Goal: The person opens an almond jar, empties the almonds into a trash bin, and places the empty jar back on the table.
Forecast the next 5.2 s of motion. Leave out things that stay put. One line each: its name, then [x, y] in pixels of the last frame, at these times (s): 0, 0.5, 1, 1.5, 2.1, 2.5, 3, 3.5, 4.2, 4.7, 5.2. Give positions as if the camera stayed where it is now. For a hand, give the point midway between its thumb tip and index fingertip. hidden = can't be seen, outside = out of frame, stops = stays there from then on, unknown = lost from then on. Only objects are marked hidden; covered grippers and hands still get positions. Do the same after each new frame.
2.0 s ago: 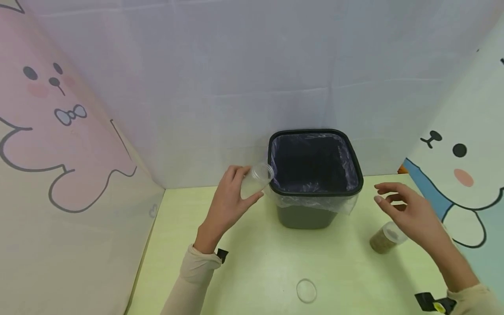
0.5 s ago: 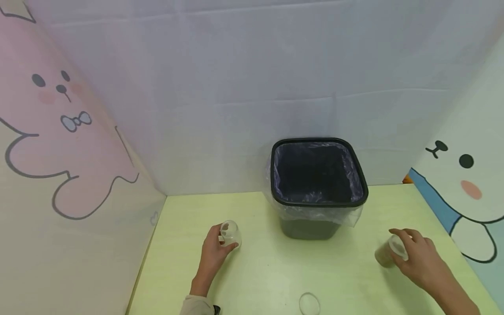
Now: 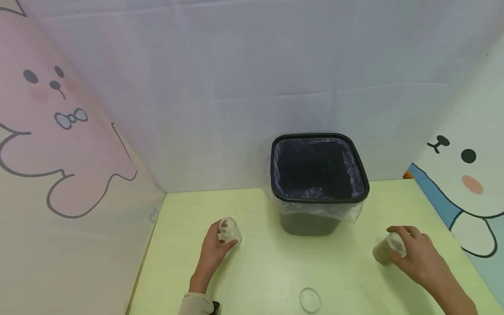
clear almond jar: [388, 249] [379, 249] [370, 246] [357, 244] [329, 243] [316, 247] [304, 250] [297, 253] [290, 257] [288, 257] [285, 256]
clear round jar lid: [397, 244] [391, 242] [386, 244] [378, 244] [348, 244] [336, 248] [324, 251] [315, 254] [306, 254] [303, 254] [299, 250]
left hand: [230, 230] [224, 229] [221, 225] [229, 228] [245, 234] [265, 245] [286, 256] [293, 256] [294, 258] [291, 258] [289, 256]
right hand: [389, 242] [379, 240] [372, 241] [366, 243] [339, 243] [327, 246] [318, 251] [308, 256] [302, 258] [297, 252] [297, 246]

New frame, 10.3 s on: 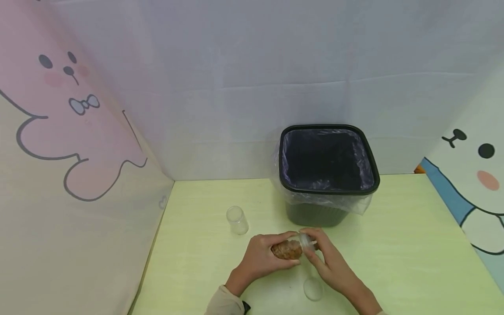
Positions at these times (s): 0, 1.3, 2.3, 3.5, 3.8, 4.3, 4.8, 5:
clear almond jar: [289, 249] [290, 247] [291, 246] [289, 238] [286, 235] [284, 220] [286, 191] [289, 180]
clear round jar lid: [307, 243] [306, 243] [308, 244] [321, 252] [323, 255] stops
left hand: [297, 249] [294, 252] [295, 250] [292, 242] [290, 239] [287, 225] [290, 195] [293, 184]
right hand: [300, 242] [301, 241] [302, 243] [314, 251] [317, 253] [321, 256] [337, 231] [361, 210]

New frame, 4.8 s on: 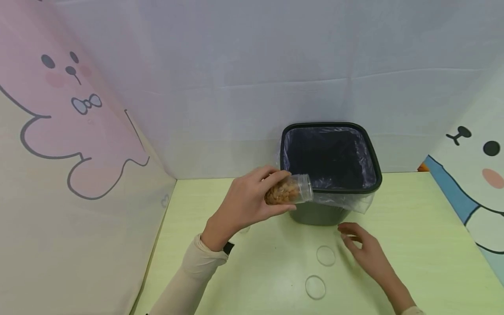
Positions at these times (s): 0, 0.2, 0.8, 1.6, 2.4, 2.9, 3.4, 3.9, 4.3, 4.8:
clear almond jar: [287, 190] [291, 178] [296, 166] [301, 162] [303, 159] [305, 159] [308, 161] stops
left hand: [291, 194] [294, 183] [298, 169] [301, 163] [303, 159] [304, 160] [306, 161] stops
right hand: [339, 229] [363, 209] [384, 170] [375, 167] [376, 160] [375, 157] stops

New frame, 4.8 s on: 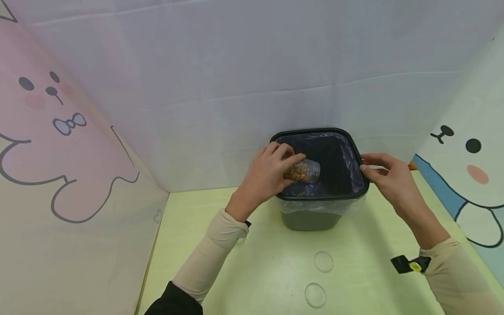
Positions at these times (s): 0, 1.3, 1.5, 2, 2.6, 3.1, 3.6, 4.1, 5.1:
left hand: [300, 170] [299, 169] [299, 169] [299, 168] [299, 168] [299, 166] [300, 166] [297, 163] [298, 160]

